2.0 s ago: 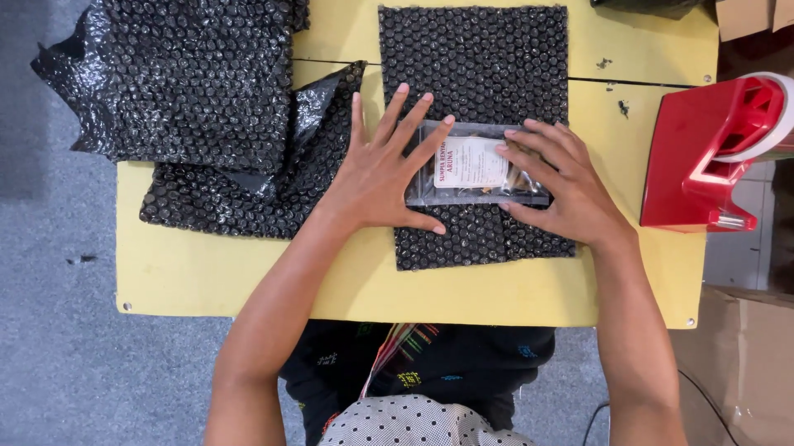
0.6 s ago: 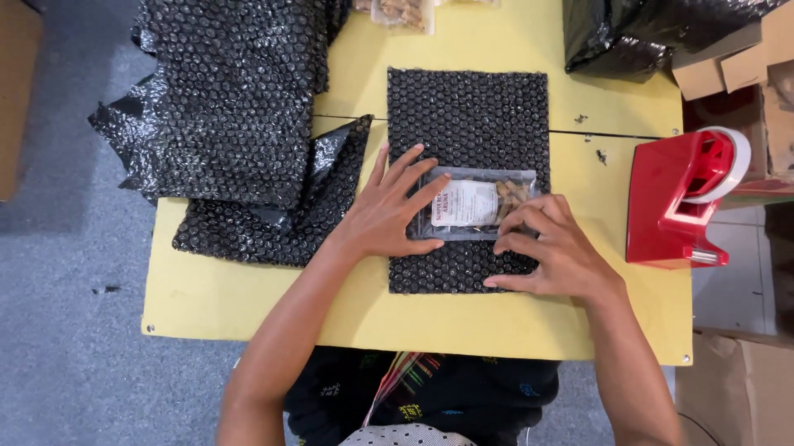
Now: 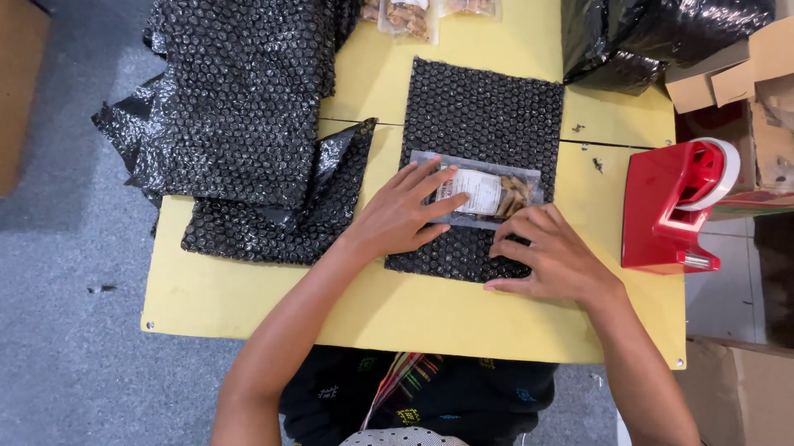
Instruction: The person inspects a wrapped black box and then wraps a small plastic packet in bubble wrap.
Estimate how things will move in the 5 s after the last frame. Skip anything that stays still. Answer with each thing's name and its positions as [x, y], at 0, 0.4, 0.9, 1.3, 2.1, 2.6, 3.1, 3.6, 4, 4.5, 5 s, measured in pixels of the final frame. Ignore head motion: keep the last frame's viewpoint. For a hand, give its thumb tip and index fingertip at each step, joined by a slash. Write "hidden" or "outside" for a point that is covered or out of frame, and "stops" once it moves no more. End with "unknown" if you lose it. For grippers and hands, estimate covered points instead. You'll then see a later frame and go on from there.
black bubble wrap sheet: [478, 149] [477, 133] [473, 112] [472, 111] [470, 99] [471, 96] [478, 94] stops
small clear plastic packet with white label: [475, 193] [473, 173] [470, 149] [470, 150] [470, 125] [473, 117] [478, 115] stops
left hand: [447, 223]/[468, 198] [448, 207]/[466, 179] [448, 191]/[467, 174] [440, 224]/[447, 197] [428, 146]/[428, 138] [424, 135]/[421, 121] [460, 177]/[477, 134] [446, 166]/[475, 131] [444, 167]/[463, 124] [446, 165]/[465, 122] [450, 163]/[471, 135]
right hand: [487, 288]/[493, 256] [480, 259]/[486, 245] [488, 225]/[491, 219] [476, 241]/[485, 212] [503, 137]/[508, 124] [525, 125]/[530, 117] [547, 117]/[543, 111] [509, 165]/[515, 116] [517, 169]/[535, 111] [508, 164]/[512, 117] [515, 168]/[518, 119]

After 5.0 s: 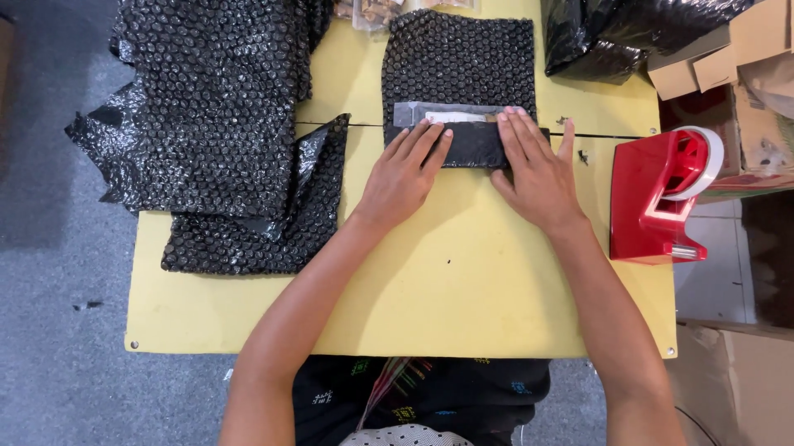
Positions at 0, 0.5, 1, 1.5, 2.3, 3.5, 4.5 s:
black bubble wrap sheet: [459, 92] [462, 96] [469, 101] [470, 112] [469, 120] [464, 160] [458, 161]
small clear plastic packet with white label: [460, 114] [460, 118] [470, 122] [470, 134] hidden hidden hidden
left hand: [433, 162]/[452, 133] [435, 165]/[455, 130] [432, 179]/[440, 124] [438, 181]/[445, 141] [436, 154]/[421, 120] [471, 204]/[458, 132] [466, 206]/[451, 137]
right hand: [498, 164]/[499, 115] [495, 165]/[471, 132] [508, 165]/[499, 131] [518, 178]/[517, 147] [514, 176]/[529, 146] [511, 164]/[521, 138] [459, 126]/[467, 119]

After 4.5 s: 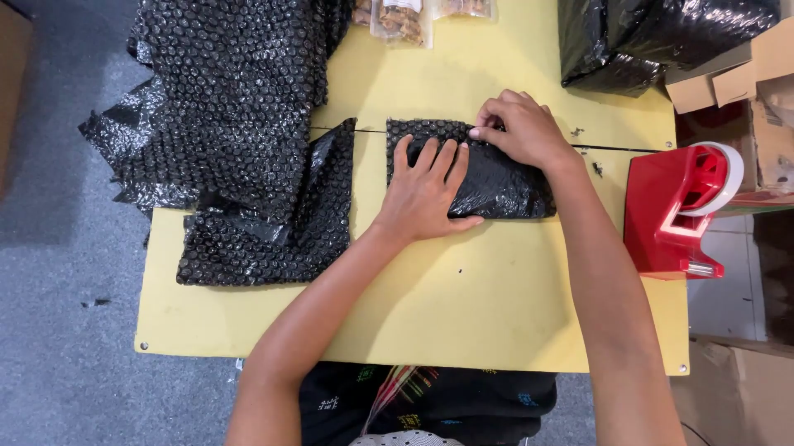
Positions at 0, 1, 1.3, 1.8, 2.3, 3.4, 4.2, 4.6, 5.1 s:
right hand: [474, 136]/[482, 129] [483, 131]/[493, 124] [484, 154]/[488, 135] [497, 159]/[496, 153] [464, 193]/[465, 154] stops

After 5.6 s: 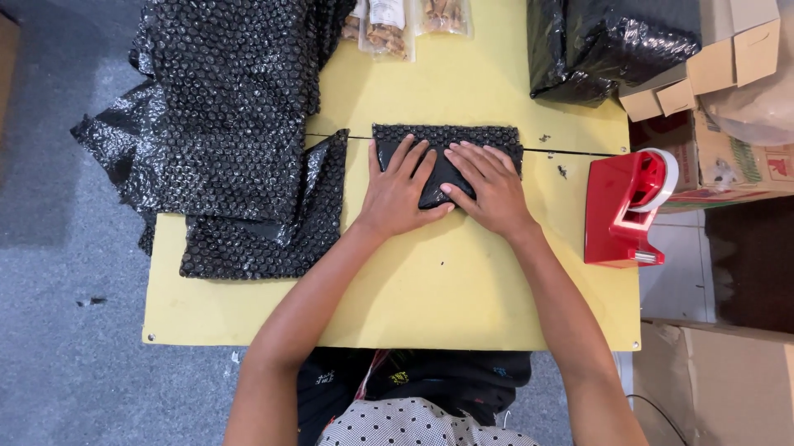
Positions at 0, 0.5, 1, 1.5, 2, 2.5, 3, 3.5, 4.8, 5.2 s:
left hand: [447, 207]/[435, 153] [446, 205]/[435, 153] [448, 207]/[436, 153] [452, 205]/[436, 153] [452, 206]/[435, 154] [451, 207]/[436, 156] [446, 193]/[438, 145] [434, 175]/[428, 152] [419, 170]/[431, 165] [429, 158]/[408, 166]
right hand: [441, 186]/[447, 153] [442, 186]/[446, 152] [444, 185]/[449, 152] [463, 169]/[460, 143] [465, 145]/[471, 118] [489, 159]/[475, 157] [485, 186]/[486, 164] [462, 203]/[464, 184] [477, 191]/[485, 188] [478, 190]/[486, 188]

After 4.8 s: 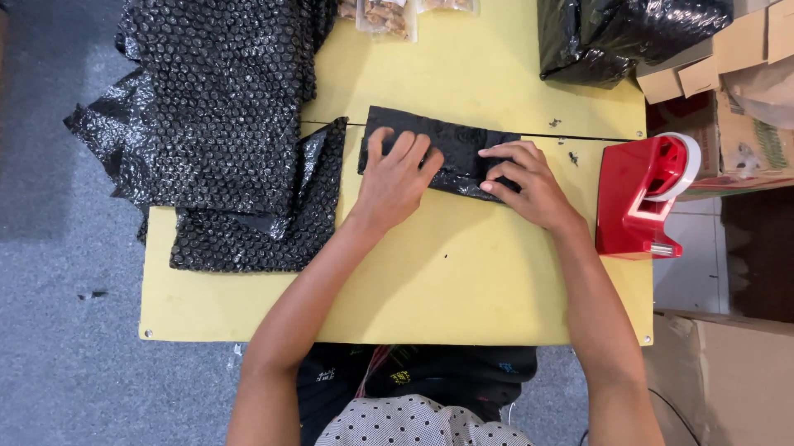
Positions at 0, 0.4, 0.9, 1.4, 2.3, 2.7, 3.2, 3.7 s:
left hand: [420, 162]/[433, 156] [430, 149]/[408, 158] [423, 144]/[396, 161] [415, 133]/[391, 159] [377, 105]/[374, 144] [473, 188]/[467, 187] [484, 182]/[472, 180] [479, 176]/[472, 176]
right hand: [482, 184]/[490, 181] [482, 183]/[492, 181] [482, 181]/[496, 184] [482, 180]/[498, 184] [482, 180]/[499, 184] [483, 181]/[498, 183] [493, 181]/[500, 183] [508, 166]/[511, 157]

